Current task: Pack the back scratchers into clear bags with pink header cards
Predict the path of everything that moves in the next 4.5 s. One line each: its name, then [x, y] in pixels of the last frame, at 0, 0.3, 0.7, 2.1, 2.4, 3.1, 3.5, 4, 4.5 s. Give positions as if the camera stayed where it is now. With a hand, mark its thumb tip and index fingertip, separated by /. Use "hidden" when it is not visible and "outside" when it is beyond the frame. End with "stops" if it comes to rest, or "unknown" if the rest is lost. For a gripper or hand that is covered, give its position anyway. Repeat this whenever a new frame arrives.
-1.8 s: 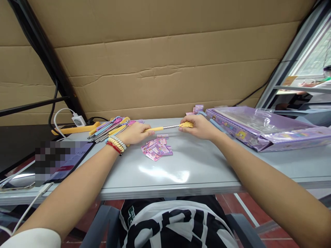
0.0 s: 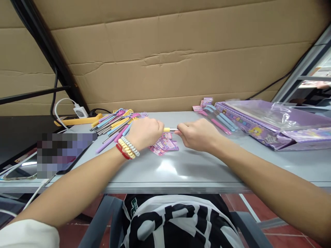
yellow back scratcher: [170, 130] [176, 123] [167, 115] [159, 117] [158, 116] [159, 119] stops
clear plastic bag: hidden hidden hidden hidden hidden hidden hidden [258, 108] [247, 79]
left hand: [157, 128]/[154, 129] [166, 124]/[158, 133] [155, 119]/[152, 124] [156, 119]/[144, 128] [154, 119]/[144, 127] [156, 121]/[144, 129] stops
right hand: [175, 131]/[182, 134] [185, 123]/[188, 117] [190, 116]/[190, 108] [200, 124]/[195, 124] [244, 109]/[245, 107] [234, 116]/[245, 119] [233, 119]/[244, 119] [248, 117]/[254, 116] [249, 104]/[246, 97]

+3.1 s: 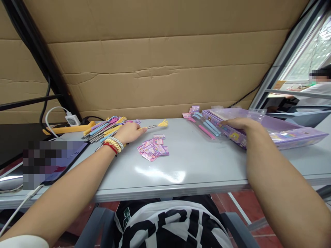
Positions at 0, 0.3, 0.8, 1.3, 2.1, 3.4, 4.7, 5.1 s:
yellow back scratcher: [151, 127] [152, 128] [152, 129] [153, 128] [157, 117] [177, 119] [180, 120] [167, 127]
clear plastic bag: hidden hidden [236, 116] [225, 92] [184, 133] [169, 134] hidden [137, 120]
left hand: [148, 128]/[137, 136] [148, 129]/[138, 137] [149, 131]/[139, 138] [149, 130]/[139, 137] [149, 123]/[144, 130] [166, 133]/[166, 132] unknown
right hand: [218, 123]/[228, 125] [217, 125]/[227, 125] [229, 123]/[234, 122] [228, 113]/[225, 107] [178, 133]/[179, 127] [171, 118]/[171, 127] [171, 124]/[175, 119] [168, 133]/[175, 139]

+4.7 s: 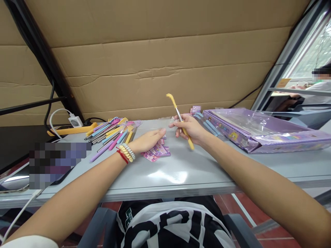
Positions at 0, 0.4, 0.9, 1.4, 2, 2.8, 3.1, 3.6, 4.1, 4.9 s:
yellow back scratcher: [181, 121] [168, 127] [171, 126] [166, 127] [155, 123] [147, 120] [148, 118] [154, 115] [167, 113] [179, 124]
clear plastic bag: hidden [138, 121] [140, 119] [140, 121] [133, 114] [129, 112] [141, 114] [150, 108] [163, 102] [180, 114]
right hand: [172, 125]/[176, 119] [169, 134]/[176, 139] [174, 131]/[183, 135] [167, 133]/[174, 138] [166, 131]/[167, 132] [170, 138]/[170, 125] [166, 142]/[170, 129] [163, 150]/[165, 138] [175, 121]/[172, 116] [176, 71]/[174, 81]

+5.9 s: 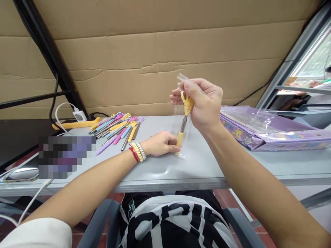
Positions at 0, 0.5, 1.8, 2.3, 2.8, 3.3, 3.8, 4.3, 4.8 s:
yellow back scratcher: [184, 124] [184, 124] [184, 122] [160, 104] [158, 104] [157, 104] [152, 104] [162, 107] [161, 119]
clear plastic bag: [182, 118] [183, 116] [184, 113] [155, 95] [153, 94] [154, 94] [148, 95] [161, 100] [164, 113]
left hand: [181, 151]/[177, 153] [180, 150]/[177, 154] [179, 148]/[177, 151] [172, 124]/[169, 127] [170, 124]/[168, 126] [169, 131]/[167, 126] [167, 127]/[165, 125] [171, 137]/[168, 134] [158, 136]/[157, 133]
right hand: [184, 80]/[181, 88] [184, 83]/[183, 87] [184, 75]/[184, 85] [170, 133]/[173, 102] [166, 134]/[165, 115] [165, 134]/[164, 120] [164, 135]/[164, 136] [164, 134]/[170, 136] [174, 132]/[177, 132]

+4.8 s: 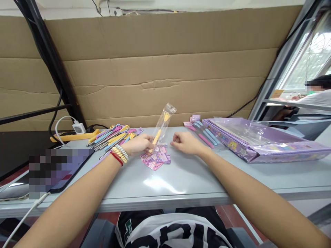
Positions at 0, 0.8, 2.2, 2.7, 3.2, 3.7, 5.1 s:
yellow back scratcher: [159, 132] [152, 125] [157, 136] [159, 131] [164, 135] [160, 132] [160, 133]
clear plastic bag: [162, 126] [157, 122] [160, 136] [164, 129] [167, 134] [166, 131] [164, 132]
pink header card: [162, 144] [162, 144] [168, 147] [187, 125] [188, 125] [192, 125] [196, 126]
left hand: [156, 148]/[156, 146] [137, 134]/[139, 135] [138, 139]/[141, 140] [142, 138]/[142, 140] [143, 139]/[146, 141] [141, 137]/[143, 140] [142, 138]/[142, 139]
right hand: [172, 143]/[175, 144] [170, 144]/[169, 142] [168, 152]/[171, 147] [187, 128]/[189, 130] [188, 130]/[190, 132] [192, 127]/[194, 126] [195, 129]/[193, 125]

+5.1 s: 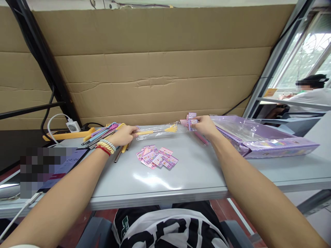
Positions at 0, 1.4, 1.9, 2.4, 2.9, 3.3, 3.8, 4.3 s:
yellow back scratcher: [156, 131] [157, 131] [157, 129] [160, 131] [165, 119] [170, 115] [176, 113] [194, 132]
clear plastic bag: [160, 130] [162, 130] [162, 128] [165, 129] [167, 113] [171, 109] [175, 107] [192, 129]
pink header card: [192, 124] [184, 127] [183, 124] [185, 121] [176, 93] [177, 84] [172, 88] [182, 119]
left hand: [138, 136]/[138, 137] [138, 136]/[139, 137] [140, 136]/[140, 137] [145, 139]/[142, 141] [162, 138]/[159, 136] [165, 134]/[169, 138] [161, 130]/[165, 134] [160, 137]/[159, 137]
right hand: [191, 126]/[189, 123] [185, 128]/[185, 125] [186, 119]/[184, 120] [184, 122]/[188, 121] [158, 147]/[161, 143] [159, 140]/[170, 144] [177, 133]/[183, 137] [194, 138]/[200, 139]

